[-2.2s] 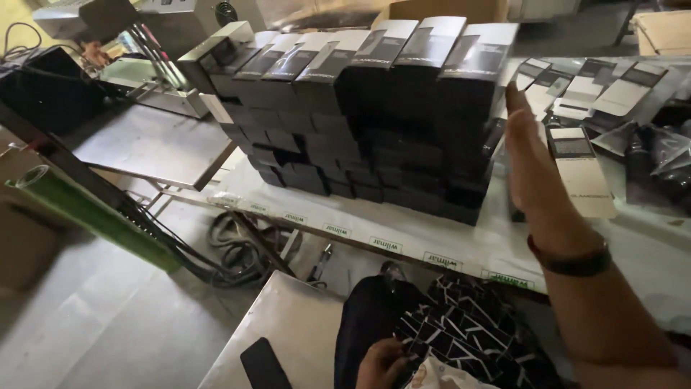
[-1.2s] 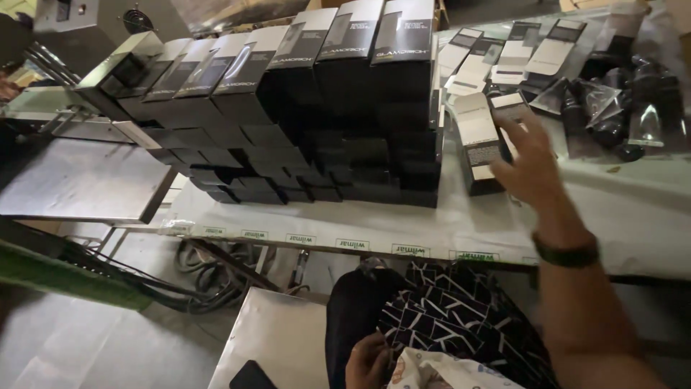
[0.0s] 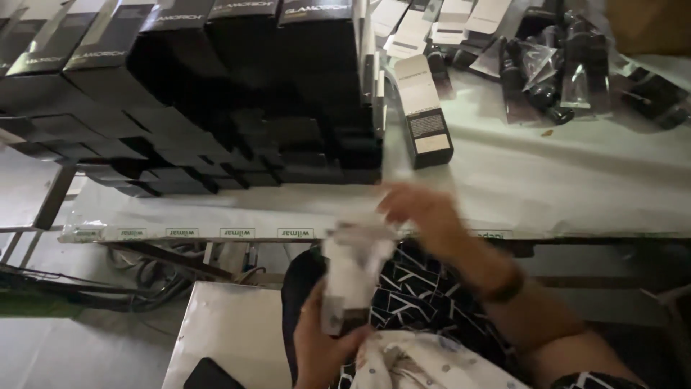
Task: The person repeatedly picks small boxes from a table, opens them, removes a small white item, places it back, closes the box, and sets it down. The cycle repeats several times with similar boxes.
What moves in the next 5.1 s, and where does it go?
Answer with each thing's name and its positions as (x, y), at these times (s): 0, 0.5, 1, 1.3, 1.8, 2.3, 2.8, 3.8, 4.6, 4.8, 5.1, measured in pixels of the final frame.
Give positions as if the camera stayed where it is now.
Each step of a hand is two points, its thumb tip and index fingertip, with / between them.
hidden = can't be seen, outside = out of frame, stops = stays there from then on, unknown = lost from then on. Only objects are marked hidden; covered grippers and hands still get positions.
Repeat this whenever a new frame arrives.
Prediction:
small black and white product box: (352, 281) (312, 284) (326, 306) (330, 315) (338, 311) (340, 326) (337, 326) (340, 322) (335, 316) (330, 310) (327, 309)
black cosmetic tube in clear wrap: hidden hidden hidden (388, 237) (371, 285) (341, 338) hidden hidden hidden hidden hidden
left hand: (367, 328)/(321, 282) (327, 331)/(296, 310) (319, 363)/(291, 328) (321, 360)/(298, 321) (321, 360)/(301, 319) (278, 332)/(306, 317) (266, 338)/(296, 318) (268, 335)/(295, 316) (270, 340)/(288, 320) (264, 332)/(287, 317) (280, 329)/(298, 316)

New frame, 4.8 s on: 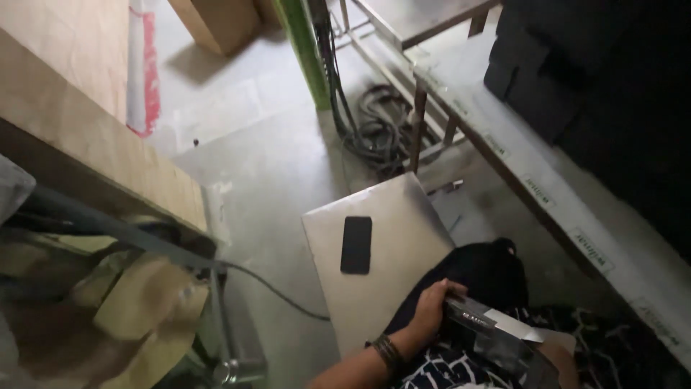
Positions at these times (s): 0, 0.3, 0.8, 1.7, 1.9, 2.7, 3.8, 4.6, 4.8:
small black and white product box: (493, 331) (486, 327) (471, 333) (498, 323) (490, 322) (470, 288) (463, 290) (470, 295) (476, 292)
left hand: (441, 281)/(461, 293) (436, 291)/(456, 301) (449, 323)/(434, 302) (492, 334)/(485, 321) (491, 320)/(493, 296) (452, 278)/(454, 272) (472, 289)/(472, 280) (487, 297)/(488, 290) (482, 290)/(484, 281)
right hand: (502, 345)/(500, 337) (506, 321)/(505, 315) (512, 318)/(511, 313) (501, 313)/(493, 309) (499, 300)/(494, 288) (502, 308)/(495, 284) (490, 302)/(485, 294) (484, 305)/(489, 308) (494, 298)/(493, 300)

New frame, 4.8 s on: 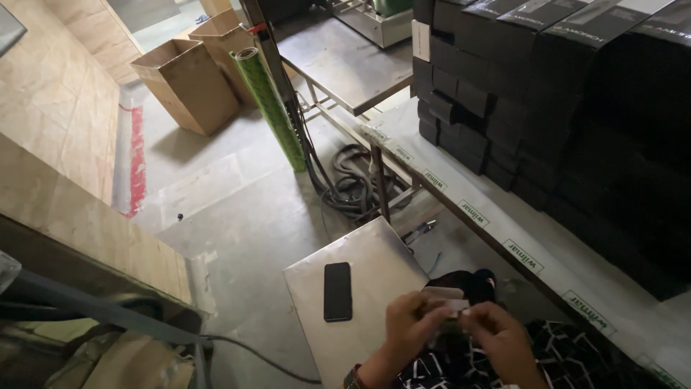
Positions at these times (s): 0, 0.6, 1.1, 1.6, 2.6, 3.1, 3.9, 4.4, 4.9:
small black and white product box: (446, 313) (445, 311) (457, 318) (452, 315) (462, 318) (460, 322) (465, 320) (467, 312) (467, 313)
left hand: (446, 310)/(448, 301) (425, 302)/(417, 300) (435, 331)/(444, 317) (437, 318)/(431, 318) (448, 317)/(455, 311) (455, 316)/(455, 309) (451, 334)/(448, 311) (454, 340)/(453, 321) (455, 343)/(453, 317)
right hand: (466, 317)/(466, 319) (450, 332)/(457, 319) (473, 327)/(474, 317) (471, 328)/(470, 328) (479, 327)/(473, 317) (477, 333)/(474, 320) (482, 342)/(482, 322) (476, 334)/(478, 327) (472, 341)/(465, 320)

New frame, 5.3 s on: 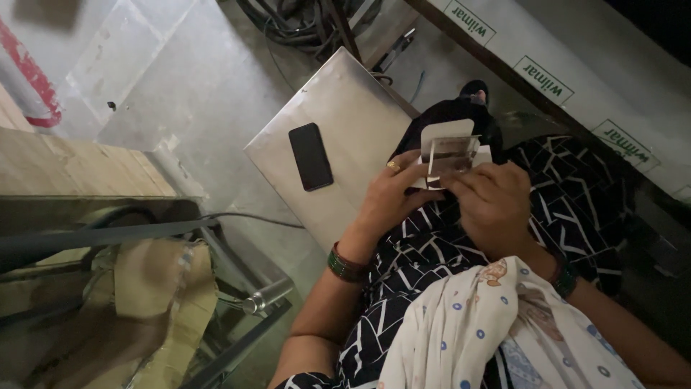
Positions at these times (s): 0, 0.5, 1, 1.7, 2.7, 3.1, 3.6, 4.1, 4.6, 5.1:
left hand: (440, 195)/(437, 164) (438, 191)/(438, 157) (437, 191)/(435, 160) (434, 184)/(449, 156) (443, 192)/(435, 180) (437, 190)/(431, 186) (433, 193)/(426, 181) (450, 199)/(436, 157) (447, 194)/(438, 162) (436, 171)/(442, 163)
right hand: (464, 194)/(447, 178) (462, 195)/(453, 180) (452, 197)/(446, 182) (451, 193)/(452, 171) (463, 181)/(451, 163) (461, 178)/(451, 167) (451, 175)/(445, 152) (462, 169)/(454, 154) (471, 172)/(458, 165) (463, 174)/(454, 165)

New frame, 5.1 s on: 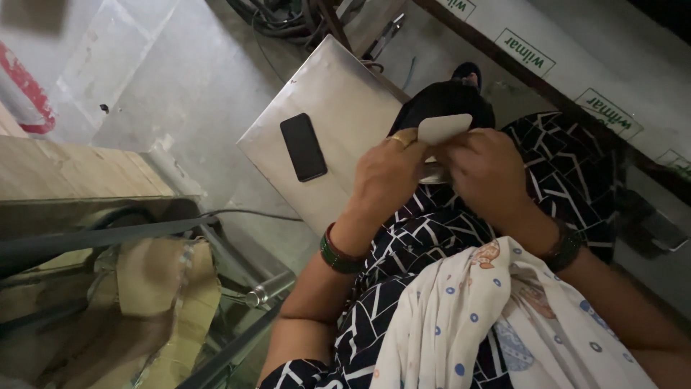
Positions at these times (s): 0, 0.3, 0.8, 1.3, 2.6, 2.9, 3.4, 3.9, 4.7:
left hand: (424, 158)/(430, 149) (419, 152)/(418, 149) (421, 162)/(431, 155) (434, 161)/(438, 155) (428, 148)/(431, 136) (429, 150)/(435, 142) (423, 149)/(421, 127) (436, 171)/(428, 119) (440, 184)/(431, 111)
right hand: (452, 160)/(442, 151) (460, 144)/(459, 141) (444, 149)/(464, 141) (448, 148)/(468, 138) (455, 139)/(460, 138) (459, 140)/(453, 134) (451, 139)/(447, 136) (447, 150)/(435, 140) (443, 156)/(433, 149)

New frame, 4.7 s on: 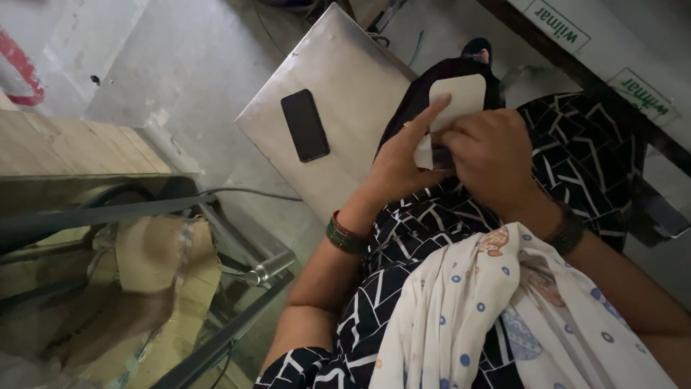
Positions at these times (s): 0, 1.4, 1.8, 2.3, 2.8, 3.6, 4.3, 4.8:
left hand: (448, 175)/(443, 97) (450, 174)/(451, 96) (444, 167)/(445, 121) (443, 161)/(430, 115) (434, 127)/(433, 117) (434, 131)/(430, 118) (443, 150)/(405, 122) (448, 160)/(442, 141)
right hand: (453, 145)/(442, 138) (459, 157)/(447, 154) (466, 135)/(463, 121) (461, 143)/(452, 124) (487, 129)/(498, 104) (468, 127)/(462, 125) (464, 130)/(455, 129) (456, 145)/(449, 133)

